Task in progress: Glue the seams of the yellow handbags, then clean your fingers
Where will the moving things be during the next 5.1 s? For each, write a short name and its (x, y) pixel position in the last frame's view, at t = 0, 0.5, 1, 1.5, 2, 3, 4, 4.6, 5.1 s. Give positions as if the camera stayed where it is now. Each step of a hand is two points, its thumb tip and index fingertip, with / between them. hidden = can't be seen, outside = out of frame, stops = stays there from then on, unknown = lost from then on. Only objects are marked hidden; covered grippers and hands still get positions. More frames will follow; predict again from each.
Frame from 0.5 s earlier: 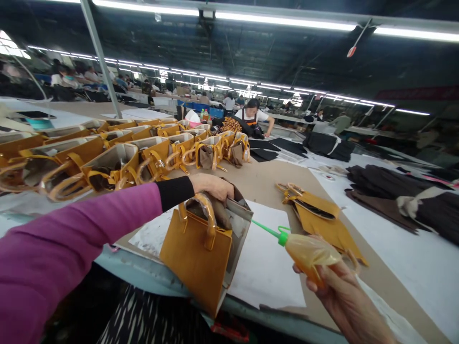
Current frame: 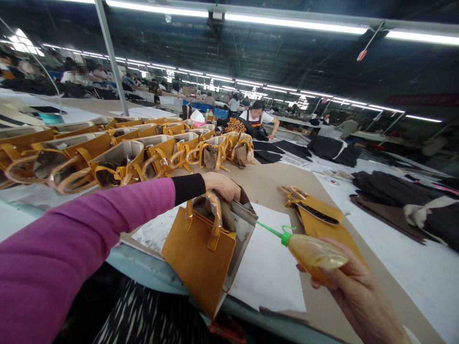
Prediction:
yellow handbag with brown lining: (208, 247) (208, 246) (210, 246) (210, 247) (209, 247) (209, 246) hidden (215, 220) (215, 219)
glue squeeze bottle with green nozzle: (314, 254) (299, 255) (294, 251) (309, 248) (308, 232) (301, 231) (302, 218) (296, 225) (297, 230)
right hand: (320, 263)/(316, 241) (315, 264)/(305, 256) (295, 258)/(298, 246) (306, 251)/(314, 239) (304, 232)/(316, 226) (296, 231)/(308, 226) (296, 218)/(309, 212) (293, 225)/(302, 218) (293, 230)/(302, 223)

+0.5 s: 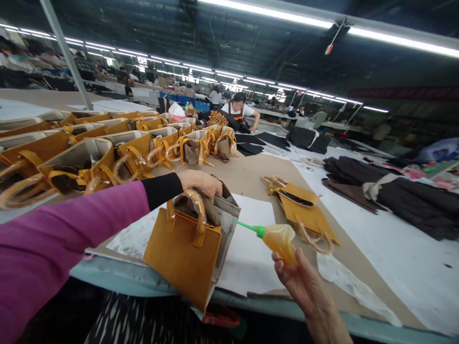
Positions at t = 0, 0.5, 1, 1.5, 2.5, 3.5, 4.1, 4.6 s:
yellow handbag with brown lining: (192, 245) (195, 244) (194, 245) (193, 246) (193, 244) hidden (198, 217) (198, 216)
glue squeeze bottle with green nozzle: (279, 240) (274, 237) (287, 232) (286, 218) (280, 217) (281, 205) (276, 212) (277, 217)
right hand: (293, 246)/(284, 240) (276, 244)/(278, 232) (285, 236)/(292, 224) (282, 219)/(293, 211) (276, 218)/(286, 212) (275, 206)/(287, 199) (273, 213)/(281, 205) (273, 217)/(281, 210)

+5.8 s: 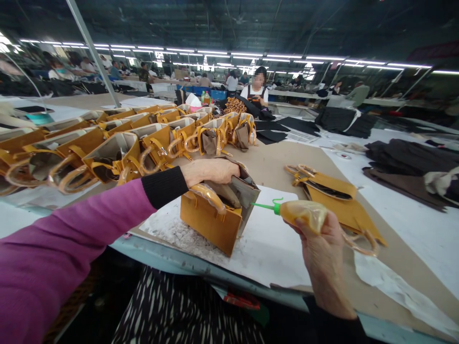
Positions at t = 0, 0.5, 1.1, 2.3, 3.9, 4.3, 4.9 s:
yellow handbag with brown lining: (218, 205) (218, 207) (217, 210) (201, 238) hidden hidden hidden
glue squeeze bottle with green nozzle: (303, 214) (291, 230) (284, 232) (271, 247) hidden hidden (271, 245)
right hand: (299, 216)/(309, 209) (287, 230)/(297, 222) (277, 234)/(288, 225) (267, 249)/(275, 241) unknown

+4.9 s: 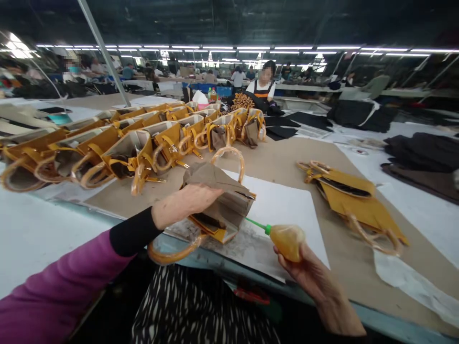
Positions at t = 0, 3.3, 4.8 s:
glue squeeze bottle with green nozzle: (286, 240) (263, 281) (260, 292)
right hand: (298, 244)/(290, 232) (269, 282)/(263, 262) (266, 294)/(259, 272)

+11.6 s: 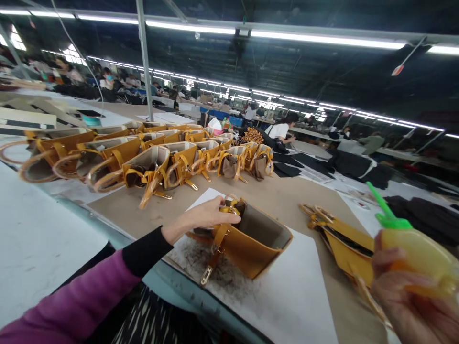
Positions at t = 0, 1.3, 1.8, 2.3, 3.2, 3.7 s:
yellow handbag with brown lining: (242, 237) (249, 238) (246, 254) (219, 248) (211, 268) (212, 269)
glue squeeze bottle with green nozzle: hidden hidden (420, 320) (401, 325) (321, 287) (311, 301)
left hand: (238, 217)/(229, 210) (246, 209)/(248, 207) (254, 214)/(256, 213) (259, 230)/(258, 218) (240, 239)/(247, 230) (247, 246)/(247, 232)

